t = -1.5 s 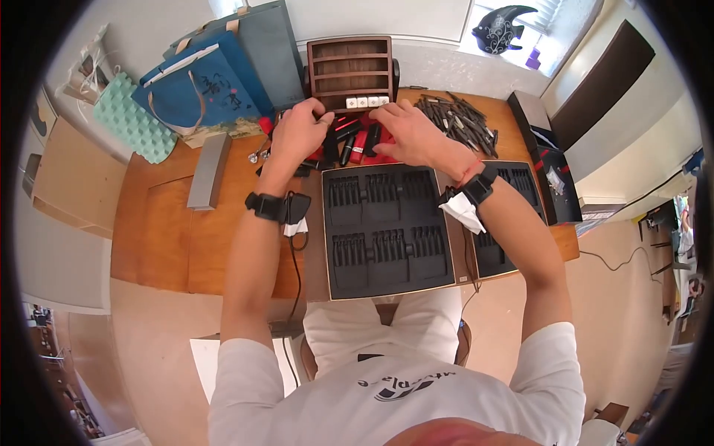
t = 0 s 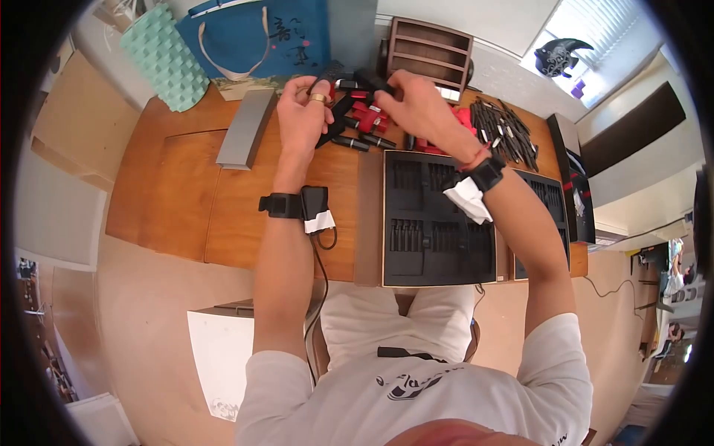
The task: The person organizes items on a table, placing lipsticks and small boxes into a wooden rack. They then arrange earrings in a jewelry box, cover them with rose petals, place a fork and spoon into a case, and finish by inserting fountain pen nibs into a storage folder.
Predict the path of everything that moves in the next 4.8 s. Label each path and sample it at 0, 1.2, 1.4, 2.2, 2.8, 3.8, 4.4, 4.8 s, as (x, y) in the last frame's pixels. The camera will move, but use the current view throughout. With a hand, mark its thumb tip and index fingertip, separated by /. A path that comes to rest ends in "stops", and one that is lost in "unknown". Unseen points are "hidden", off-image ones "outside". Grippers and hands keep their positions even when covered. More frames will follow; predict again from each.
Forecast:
black square lipstick: (316, 87) (400, 86) stops
black square lipstick: (376, 84) (412, 88) stops
black rectangular lipstick box: hidden (322, 135) (322, 135) (336, 117) (317, 129) (345, 77) (371, 96) (387, 110)
black rectangular lipstick box: hidden hidden hidden (347, 104) (331, 121) (404, 87) (410, 106) (402, 120)
left hand: (325, 81)/(318, 82) (404, 100)/(390, 80) (400, 95)/(389, 77) (332, 112)/(327, 102) (315, 140)/(308, 128) (357, 95)/(357, 97) (363, 96)/(370, 113) (395, 125)/(398, 126)
right hand: (378, 97)/(389, 90) (425, 96)/(424, 95) (424, 92)/(425, 84) (388, 107)/(375, 90) (342, 118)/(331, 115) (416, 92)/(421, 82) (427, 81)/(430, 105) (407, 100)/(410, 112)

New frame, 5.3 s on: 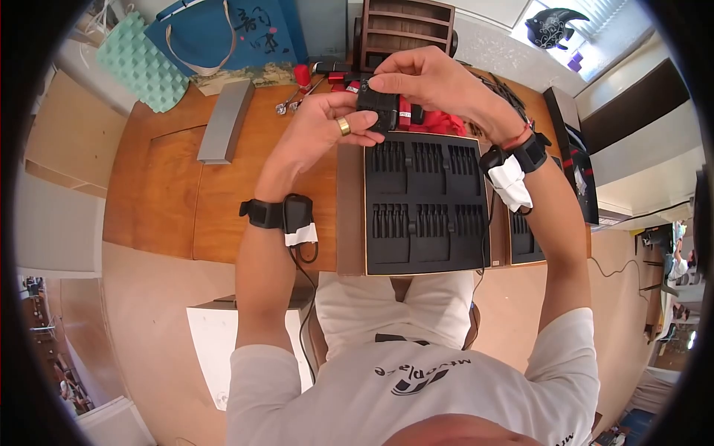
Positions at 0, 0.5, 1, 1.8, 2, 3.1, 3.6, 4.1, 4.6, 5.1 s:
black rectangular lipstick box: (368, 105) (400, 9) (375, 23) stops
black rectangular lipstick box: (385, 109) (412, 13) (387, 25) stops
black lipstick with gold emblem: hidden hidden hidden hidden hidden (450, 85) (420, 117) (374, 99) (368, 99) (384, 113)
black lipstick with gold emblem: (417, 114) (417, 114) (417, 114) (417, 114) (417, 114) (417, 114) (418, 109) (419, 104) (418, 92) (401, 108)
left hand: (373, 112)/(377, 109) (326, 74)/(333, 75) (333, 81)/(333, 79) (337, 95)/(324, 82) (345, 105)/(331, 94) (368, 112)/(370, 96) (411, 131)/(412, 96) (377, 109)/(371, 87) (373, 109)/(371, 85) (386, 120)/(389, 97)
right hand: (373, 84)/(378, 89) (412, 0)/outside (379, 32)/(381, 18) (378, 51)/(378, 40) (348, 74)/(336, 65) (470, 92)/(466, 73) (432, 130)/(430, 106) (416, 121)/(434, 116) (427, 102)/(443, 108) (409, 110)/(419, 122)

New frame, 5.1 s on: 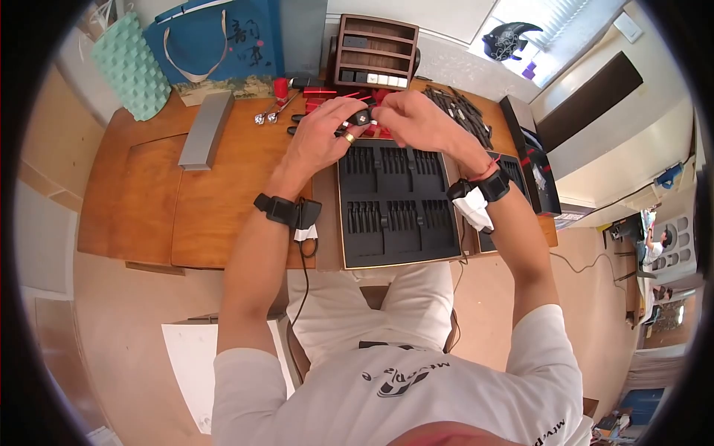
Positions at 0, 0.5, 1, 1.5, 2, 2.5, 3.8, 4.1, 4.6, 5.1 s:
black lipstick with gold emblem: (358, 118) (352, 115) (324, 98) (317, 97) (333, 113) (277, 98) (385, 67) (384, 68) hidden hidden
black lipstick with gold emblem: (374, 113) (367, 109) (333, 88) (326, 87) (344, 105) (278, 85) (397, 64) (395, 66) (391, 65) (387, 63)
black lipstick with gold emblem: (357, 107) (357, 107) (357, 107) (349, 107) (358, 97) (284, 77) (404, 65) (402, 67) (397, 65) (397, 65)
black lipstick with gold emblem: (308, 81) (308, 81) (308, 81) (308, 81) (308, 81) (313, 80) (408, 67) stops
left hand: (360, 125)/(363, 104) (361, 123)/(359, 102) (332, 102)/(323, 87) (326, 99)/(315, 82) (354, 116)/(347, 92) (293, 79)/(275, 73) (402, 68)/(408, 54) (401, 73)/(411, 57) (395, 74)/(403, 54) (390, 60)/(397, 46)
right hand: (381, 113)/(389, 125) (374, 122)/(365, 101) (368, 103)/(364, 96) (354, 113)/(350, 102) (362, 103)/(360, 88) (310, 67)/(314, 60) (423, 74)/(419, 59) (419, 77)/(417, 63) (452, 129)/(456, 116) (482, 199)/(488, 185)

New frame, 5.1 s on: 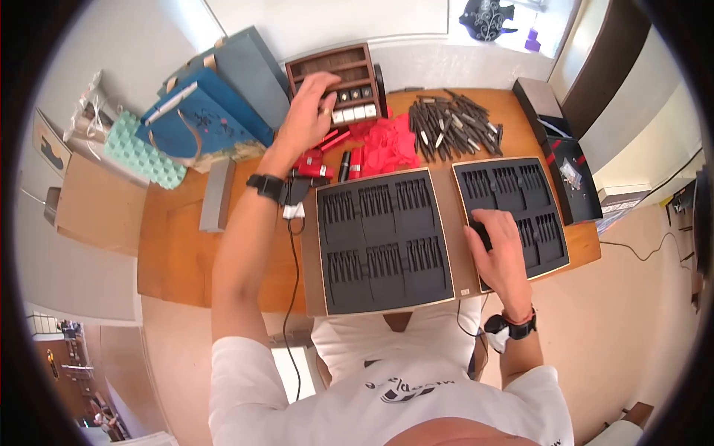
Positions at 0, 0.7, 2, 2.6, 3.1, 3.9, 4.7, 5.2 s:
red lipstick with silver band: (356, 164) (356, 164) (355, 160) (353, 160) (311, 146) (311, 166) (311, 171) (345, 55)
red lipstick with silver band: (316, 171) (316, 171) (309, 178) (309, 176) (280, 146) (287, 159) (293, 156) (329, 59)
left hand: (336, 98)/(338, 79) (313, 166)/(310, 157) (305, 180)/(304, 166) (306, 179)/(304, 171) (267, 150)/(280, 150) (285, 168)/(293, 150) (302, 163)/(304, 152) (296, 160)/(285, 142)
right hand: (468, 232)/(474, 213) (466, 231)/(471, 213) (348, 177)/(340, 153) (344, 175)/(345, 152) (308, 157)/(314, 136) (292, 148)/(295, 150) (289, 157)/(296, 153) (337, 64)/(334, 51)

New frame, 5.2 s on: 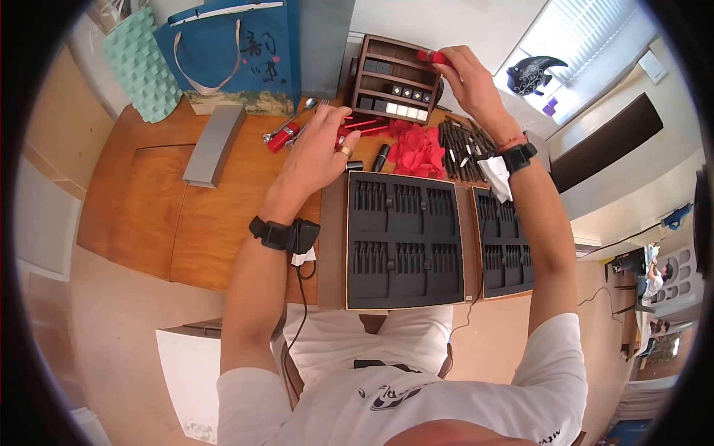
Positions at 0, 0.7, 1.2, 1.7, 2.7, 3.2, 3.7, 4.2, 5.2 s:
red lipstick with silver band: (341, 140) (341, 140) (341, 140) (334, 136) (478, 227) (487, 264) (488, 262) stops
red lipstick with silver band: (282, 137) (282, 137) (282, 137) (282, 137) (282, 137) (282, 137) (282, 137) (287, 136) (344, 154)
black bullet-shaped lipstick: hidden hidden hidden hidden hidden (306, 215) (305, 194) stops
left hand: (357, 134)/(346, 110) (351, 131)/(345, 110) (307, 119)/(306, 111) (301, 134)/(304, 127) (347, 134)/(349, 123) (289, 210)/(291, 193) (302, 203)/(300, 192) (292, 155)/(289, 140) (359, 166)/(356, 144)
right hand: (440, 65)/(441, 52) (426, 66)/(428, 57) (399, 96)/(397, 85) (343, 147)/(349, 137) (493, 242)/(500, 228) (496, 278)/(505, 267) stops

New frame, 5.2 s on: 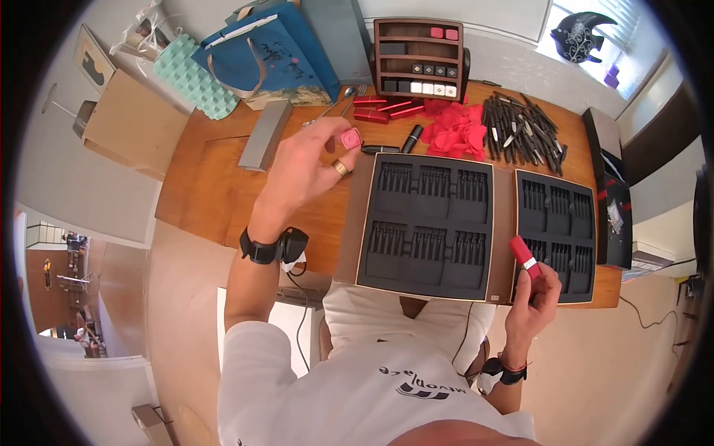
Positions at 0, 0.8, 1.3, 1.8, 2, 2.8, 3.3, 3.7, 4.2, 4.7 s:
red lipstick with silver band: (525, 258) (427, 26) (425, 29) stops
red lipstick with silver band: (350, 138) (415, 28) stops
black bullet-shaped lipstick: (412, 138) (412, 138) (412, 138) (412, 138) (412, 138) (399, 47) (401, 27) (394, 31) stops
black bullet-shaped lipstick: (380, 148) (380, 148) (380, 148) (380, 148) (380, 148) (350, 52) (389, 28) (381, 30) stops
black bullet-shaped lipstick: (333, 173) (333, 173) (333, 173) (333, 173) (333, 173) (333, 173) (333, 173) (333, 173) (335, 206) (334, 232)
black bullet-shaped lipstick: (346, 135) (346, 135) (346, 135) (346, 135) (346, 135) (346, 135) (346, 135) (346, 135) (340, 129) (404, 71)
left hand: (355, 149)/(348, 128) (405, 37)/(403, 23) (411, 40)/(409, 18) (361, 69)/(353, 48) (363, 128)/(365, 112) (352, 51)/(343, 43) (382, 34)/(380, 25) (326, 89)/(327, 78) (327, 182)/(322, 177) (340, 231)/(345, 205)
right hand: (526, 274)/(539, 266) (429, 33)/(430, 21) (428, 41)/(431, 26) (450, 67)/(451, 60) (431, 128)/(424, 120) (398, 60)/(398, 46) (400, 31)/(405, 23) (390, 68)/(392, 58) (348, 138)/(357, 130) (398, 87)/(404, 73)

